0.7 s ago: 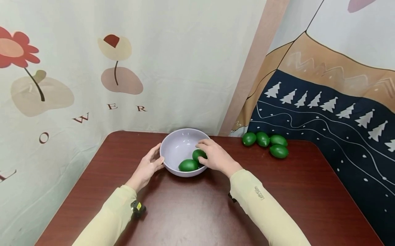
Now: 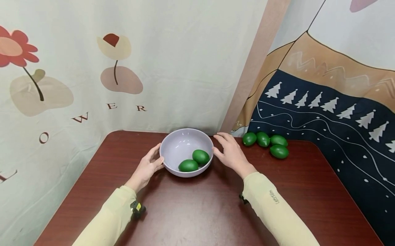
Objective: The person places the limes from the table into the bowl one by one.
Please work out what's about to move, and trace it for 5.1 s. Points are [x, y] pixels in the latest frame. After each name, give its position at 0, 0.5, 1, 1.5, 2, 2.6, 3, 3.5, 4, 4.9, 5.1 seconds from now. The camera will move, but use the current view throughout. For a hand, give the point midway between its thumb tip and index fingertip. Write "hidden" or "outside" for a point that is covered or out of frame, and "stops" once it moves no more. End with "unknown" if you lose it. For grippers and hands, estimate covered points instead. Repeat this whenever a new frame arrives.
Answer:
green lime: [249, 139] [249, 139] [249, 139] [249, 139] [249, 139] [248, 140] [248, 140] [247, 142] [246, 142] [244, 148] [244, 148]
right hand: [208, 142] [222, 139] [230, 139] [235, 138] [238, 137] [239, 139] [239, 140] [239, 143] [239, 143] [236, 148] [236, 149]

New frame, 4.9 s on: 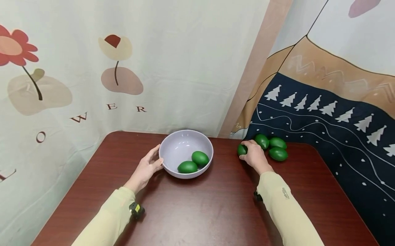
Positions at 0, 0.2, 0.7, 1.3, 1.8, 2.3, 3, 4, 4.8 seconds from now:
green lime: [244, 150] [243, 150] [243, 152] [242, 152] [242, 152] [239, 152] [234, 147] [228, 142] [223, 140]
right hand: [236, 150] [235, 151] [235, 152] [235, 152] [235, 152] [232, 152] [227, 147] [220, 142] [214, 140]

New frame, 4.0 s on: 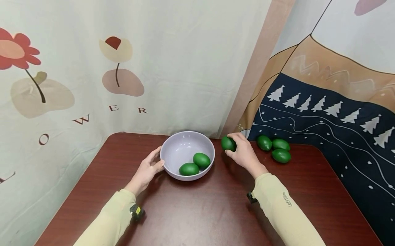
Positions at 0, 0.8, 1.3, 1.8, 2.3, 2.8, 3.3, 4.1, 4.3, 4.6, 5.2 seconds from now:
green lime: [229, 143] [224, 142] [218, 142] [212, 142] [205, 144] [203, 145] [202, 146] [200, 148] [200, 149] stops
right hand: [221, 143] [216, 141] [211, 141] [204, 141] [197, 144] [195, 145] [194, 147] [194, 147] stops

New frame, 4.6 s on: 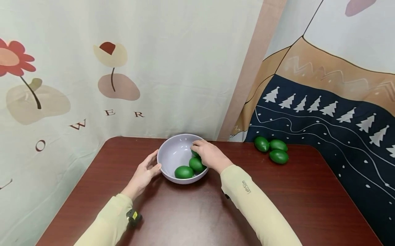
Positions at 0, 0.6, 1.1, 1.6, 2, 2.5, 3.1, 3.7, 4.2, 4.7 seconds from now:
right hand: [190, 151] [190, 153] [189, 154] [190, 151] [191, 149] [200, 144] [218, 141] [237, 141] [252, 142] [264, 144]

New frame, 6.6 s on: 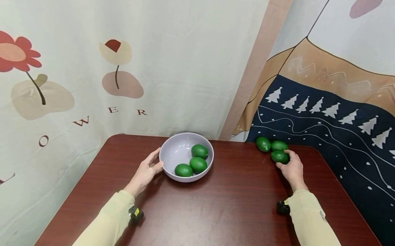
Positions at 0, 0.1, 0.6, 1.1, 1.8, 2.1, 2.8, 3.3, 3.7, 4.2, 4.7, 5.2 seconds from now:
green lime: [280, 156] [279, 157] [279, 157] [276, 155] [267, 148] [265, 145] [256, 141] [250, 139] [245, 137] [235, 135] [223, 135] [211, 138]
right hand: [277, 157] [277, 158] [275, 158] [273, 156] [264, 148] [261, 145] [252, 141] [246, 139] [241, 137] [230, 135] [218, 135] [206, 138]

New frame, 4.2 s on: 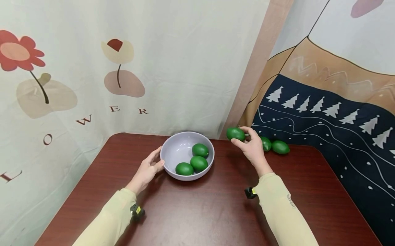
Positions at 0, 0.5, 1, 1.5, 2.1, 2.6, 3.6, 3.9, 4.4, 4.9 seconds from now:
green lime: [236, 135] [224, 135] [212, 137] [204, 140] [195, 144] [189, 147] [180, 155] [178, 156] stops
right hand: [231, 134] [219, 134] [207, 137] [199, 140] [190, 145] [183, 148] [173, 154] [171, 154] stops

